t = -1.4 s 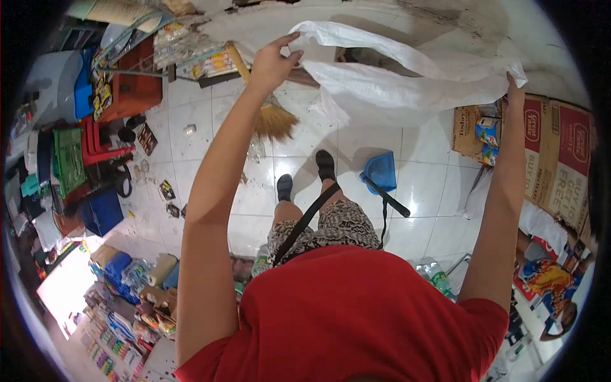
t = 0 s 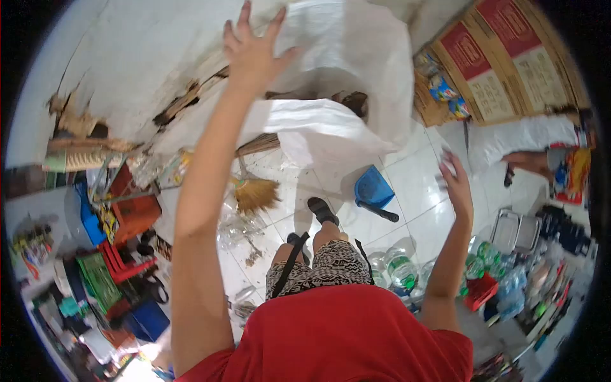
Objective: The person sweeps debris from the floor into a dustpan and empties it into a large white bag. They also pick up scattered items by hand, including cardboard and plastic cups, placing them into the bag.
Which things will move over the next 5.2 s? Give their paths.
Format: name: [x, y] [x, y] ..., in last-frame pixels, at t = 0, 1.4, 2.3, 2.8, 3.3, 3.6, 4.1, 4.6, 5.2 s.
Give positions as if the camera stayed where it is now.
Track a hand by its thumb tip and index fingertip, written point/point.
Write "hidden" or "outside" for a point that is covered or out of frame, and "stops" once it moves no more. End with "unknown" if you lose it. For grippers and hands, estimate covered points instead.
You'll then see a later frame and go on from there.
large white sack: [336, 95] [320, 108] stops
blue dustpan with black handle: [373, 191] [358, 206] [221, 278] [230, 276] [260, 281] [287, 294] [290, 300] [283, 297] [266, 296]
straw broom: [248, 183] [248, 183] [248, 183] [235, 175] [266, 216] [262, 285] [261, 257] [183, 257] [241, 243]
crumpled clear plastic bag: [234, 232] [234, 232] [234, 232] [234, 232] [234, 232] [234, 232] [234, 232] [234, 232] [237, 259]
left hand: [292, 47]/[289, 12] [236, 314]/[228, 309] [202, 302]/[202, 303] [212, 304]/[216, 305] [247, 327]/[247, 328] [274, 339]/[273, 340] [287, 344]/[283, 345] [278, 344]/[279, 346] [251, 341]/[249, 341]
right hand: [442, 168]/[443, 153] [345, 225]/[346, 218] [212, 208]/[217, 196] [197, 162]/[194, 168] [251, 245]/[259, 246] [240, 308]/[240, 296] [250, 284]/[254, 280] [184, 281]/[189, 283] [233, 273]/[239, 276]

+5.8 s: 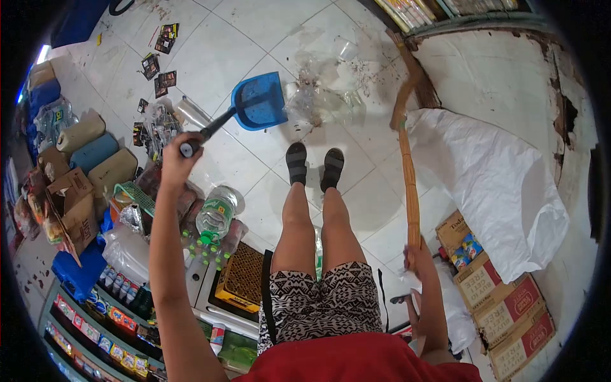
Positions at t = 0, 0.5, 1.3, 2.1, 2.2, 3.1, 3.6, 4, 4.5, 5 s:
blue dustpan with black handle: [256, 103] [291, 113] [274, 122] [446, 255] [485, 292] [524, 378] [540, 343] hidden [201, 347] [73, 218]
straw broom: [405, 143] [327, 132] [310, 157] [422, 274] [417, 280] [365, 315] [363, 318] [394, 321] [389, 292] [136, 156]
small white cup: hidden hidden [263, 112] [428, 261] [471, 301] hidden hidden hidden hidden hidden
crumpled clear plastic bag: [301, 103] [287, 105] [253, 123] [362, 227] [400, 242] [551, 330] hidden hidden hidden hidden
left hand: [199, 150]/[197, 138] [224, 137]/[221, 127] [244, 168]/[238, 175] [323, 344]/[314, 313] [337, 370]/[330, 341] outside/[524, 369] [502, 337]/[523, 330] outside/[500, 371] [243, 375]/[222, 349] [154, 325]/[139, 305]
right hand: [408, 248]/[413, 233] [332, 207]/[338, 189] [351, 235]/[352, 210] [392, 317]/[405, 302] [386, 318]/[398, 304] [347, 321]/[346, 319] [345, 326]/[345, 323] [373, 333]/[371, 330] [395, 314]/[386, 311] [180, 202]/[184, 201]

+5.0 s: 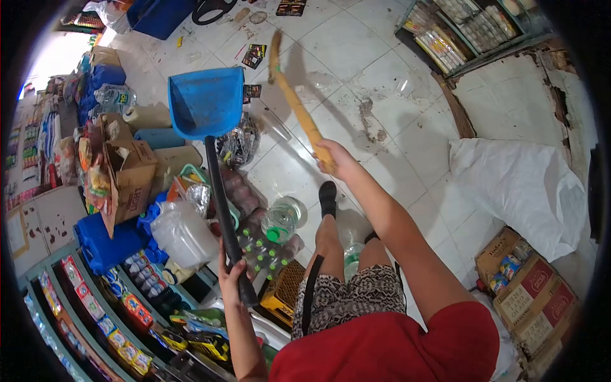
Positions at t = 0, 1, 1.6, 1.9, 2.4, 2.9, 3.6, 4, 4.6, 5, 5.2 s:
blue dustpan with black handle: [207, 110] [207, 77] [188, 63] [175, 56] [173, 61] [180, 72] [159, 51] [155, 42] [168, 65] [174, 65] [177, 63]
straw broom: [290, 95] [268, 37] [318, 48] [231, 12] [175, 16] [182, 5] outside [157, 14] [181, 24] [146, 21] [156, 20]
left hand: [243, 262]/[224, 240] [225, 164]/[214, 161] [206, 102]/[204, 111] [190, 74]/[190, 87] [175, 75]/[178, 78] [182, 77]/[187, 79] [153, 61]/[159, 62] [158, 47]/[159, 58] [170, 59]/[172, 76] stops
right hand: [317, 142]/[315, 146] [301, 78]/[297, 81] [361, 67]/[359, 75] [273, 10]/[277, 17] outside/[213, 3] outside outside [183, 1]/[183, 3] [202, 11]/[201, 14] [161, 14]/[163, 17] [162, 20]/[165, 22]

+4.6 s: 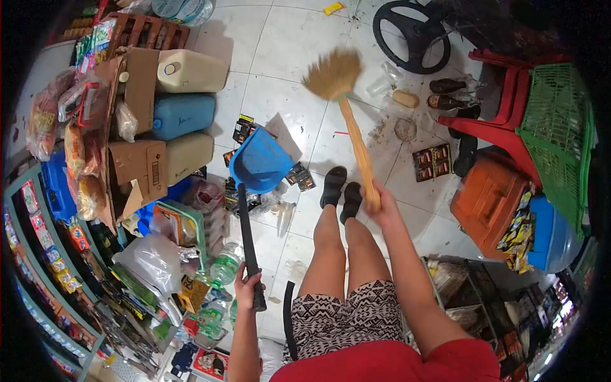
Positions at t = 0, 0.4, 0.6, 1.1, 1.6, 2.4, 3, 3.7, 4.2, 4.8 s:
blue dustpan with black handle: [259, 165] [265, 161] [272, 154] [287, 138] [304, 164] [291, 196] [305, 202] [341, 242] [375, 262] [385, 267]
straw broom: [347, 115] [329, 23] [347, 14] [386, 136] [433, 150] [379, 172] [380, 252] [348, 303] [415, 296] [374, 318]
yellow wrapper: [332, 9] [332, 9] [339, 6] [367, 111] [334, 301] stops
left hand: [259, 275]/[245, 263] [257, 265]/[249, 255] [255, 266]/[245, 253] [254, 250]/[240, 234] [260, 258]/[239, 242] [240, 267]/[236, 259] [246, 259]/[244, 249] [280, 276]/[279, 272] [309, 294]/[308, 280] [336, 282]/[337, 270]
right hand: [376, 179]/[367, 185] [357, 77]/[351, 80] [349, 35]/[347, 40] [378, 213]/[366, 211] [417, 196]/[409, 195] [361, 225]/[359, 219] [331, 312]/[333, 300] [316, 333]/[314, 329] [392, 301]/[390, 298] [333, 334]/[332, 328]

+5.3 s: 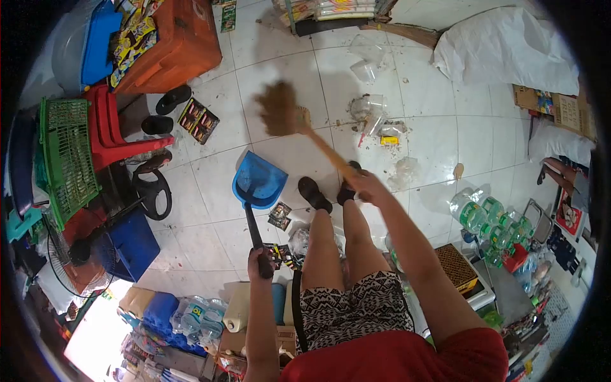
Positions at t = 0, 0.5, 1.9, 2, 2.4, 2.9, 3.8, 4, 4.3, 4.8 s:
blue dustpan with black handle: [258, 183] [294, 144] [383, 119] [383, 120] [384, 126] [373, 127] [479, 156] [544, 192] [580, 228] hidden
straw broom: [310, 134] [388, 146] [390, 150] [396, 151] [450, 179] [420, 189] [450, 230] [461, 266] [453, 268] [468, 243]
yellow wrapper: [390, 140] [390, 140] [390, 140] [390, 140] [390, 140] [390, 140] [448, 146] [499, 167] [549, 187] [582, 207]
tan cardboard piece: [304, 117] hidden hidden hidden [335, 146] [324, 146] [398, 154] [449, 159] [513, 172] [571, 203]
left hand: [261, 249]/[261, 250] [283, 209]/[284, 213] [354, 107]/[351, 113] [350, 110]/[347, 116] [330, 127]/[325, 134] [329, 130]/[324, 136] [421, 192]/[416, 182] [516, 225]/[508, 216] [575, 229]/[569, 228] unknown
right hand: [351, 179]/[351, 169] [428, 233]/[430, 223] [383, 241]/[390, 217] [393, 250]/[399, 226] [425, 255]/[437, 242] [395, 230]/[393, 228] [413, 310]/[425, 295] [421, 309]/[423, 304] [434, 295]/[432, 296] [444, 280]/[442, 280]

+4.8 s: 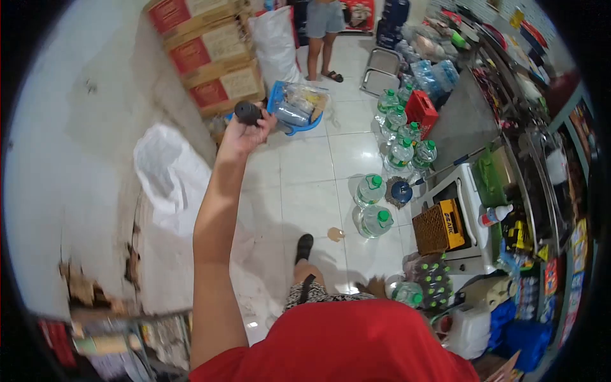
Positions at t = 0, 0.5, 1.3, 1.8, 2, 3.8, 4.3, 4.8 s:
blue dustpan with black handle: [294, 108] [290, 41] [294, 30] [300, 42] [306, 44] hidden [330, 43] [346, 44]
straw broom: [374, 288] hidden hidden [353, 195] [337, 174] [356, 165] [356, 130] [361, 104]
yellow wrapper: [309, 97] [309, 47] [312, 51] [314, 54] [322, 57] hidden [340, 56] [342, 84]
tan cardboard piece: [318, 109] [306, 41] [310, 30] [316, 41] [323, 43] hidden [340, 45] [356, 46]
left hand: [254, 106]/[268, 112] [270, 22]/[276, 25] [274, 13]/[278, 17] [279, 35]/[284, 37] [285, 42]/[295, 50] [342, 97]/[345, 101] [326, 46]/[330, 51] [320, 44]/[327, 47]
right hand: [399, 322]/[399, 324] [369, 279]/[369, 281] [384, 265]/[385, 268] [379, 211]/[383, 215] [352, 196]/[355, 199] [380, 167]/[375, 171] [371, 136]/[367, 137] [384, 116]/[377, 118]

